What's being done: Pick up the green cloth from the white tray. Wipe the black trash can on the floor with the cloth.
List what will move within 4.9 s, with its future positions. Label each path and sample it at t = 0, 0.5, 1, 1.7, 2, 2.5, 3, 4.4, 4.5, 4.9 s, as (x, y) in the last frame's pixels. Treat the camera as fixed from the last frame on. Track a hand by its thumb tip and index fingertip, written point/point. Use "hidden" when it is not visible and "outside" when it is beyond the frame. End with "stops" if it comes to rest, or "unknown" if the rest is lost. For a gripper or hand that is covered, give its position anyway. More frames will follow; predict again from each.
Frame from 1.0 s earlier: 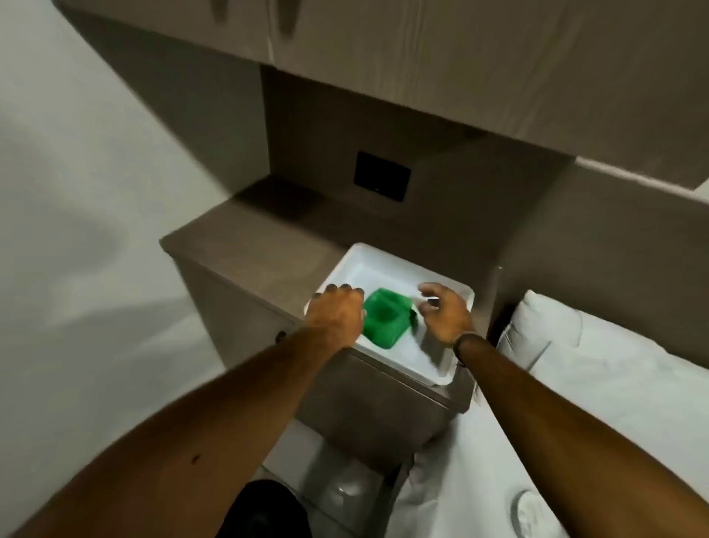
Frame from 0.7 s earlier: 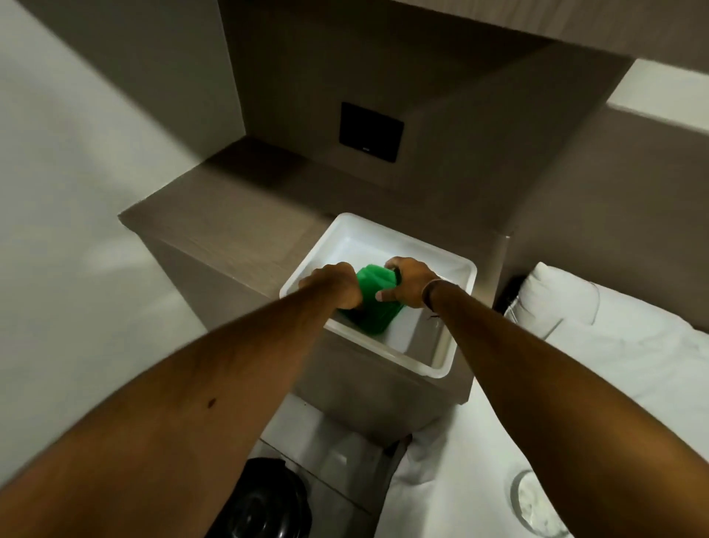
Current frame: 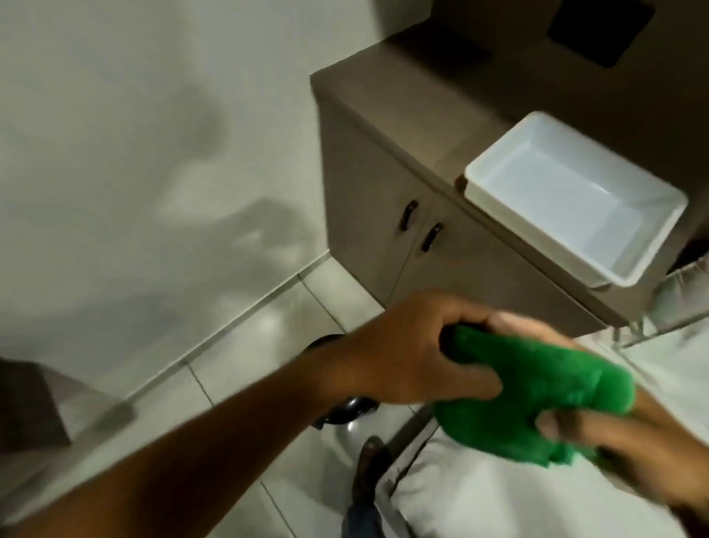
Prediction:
green cloth: (532, 394) (355, 403) (312, 402) (346, 369) (308, 379) (318, 354) (343, 407) (364, 380) (361, 365) (332, 366)
left hand: (490, 372)/(508, 346) (316, 435)/(273, 411) (316, 404)/(296, 381) (335, 422)/(297, 377) (336, 416)/(292, 379) (334, 422)/(294, 378) (343, 420)/(301, 379) stops
right hand: (537, 444)/(491, 333) (351, 398)/(353, 387) (311, 415)/(302, 393) (347, 377)/(345, 357) (310, 389)/(300, 371) (319, 358)/(313, 352) (338, 414)/(335, 392) (360, 386)/(370, 367) (359, 371)/(363, 359) (330, 378)/(321, 359)

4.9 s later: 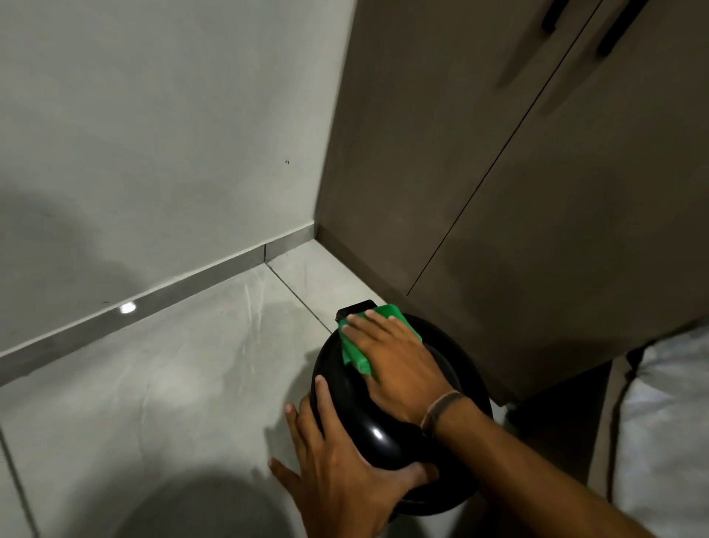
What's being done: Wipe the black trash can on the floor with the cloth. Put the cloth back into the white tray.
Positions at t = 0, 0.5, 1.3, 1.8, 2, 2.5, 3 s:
green cloth: (371, 336) (355, 301) (373, 359) (358, 409) (464, 400) (546, 253) hidden
black round trash can: (399, 410) (395, 425) (405, 413) (408, 401) (414, 415) (473, 351) hidden
left hand: (442, 463)/(304, 374) (437, 461)/(303, 376) (417, 456)/(301, 377) (380, 457)/(310, 382) (447, 467)/(323, 376) (504, 233)/(411, 269) unknown
right hand: (363, 368)/(342, 328) (330, 327)/(337, 317) (362, 396)/(339, 343) (353, 456)/(332, 397) (458, 425)/(452, 375) (580, 230)/(528, 226) unknown

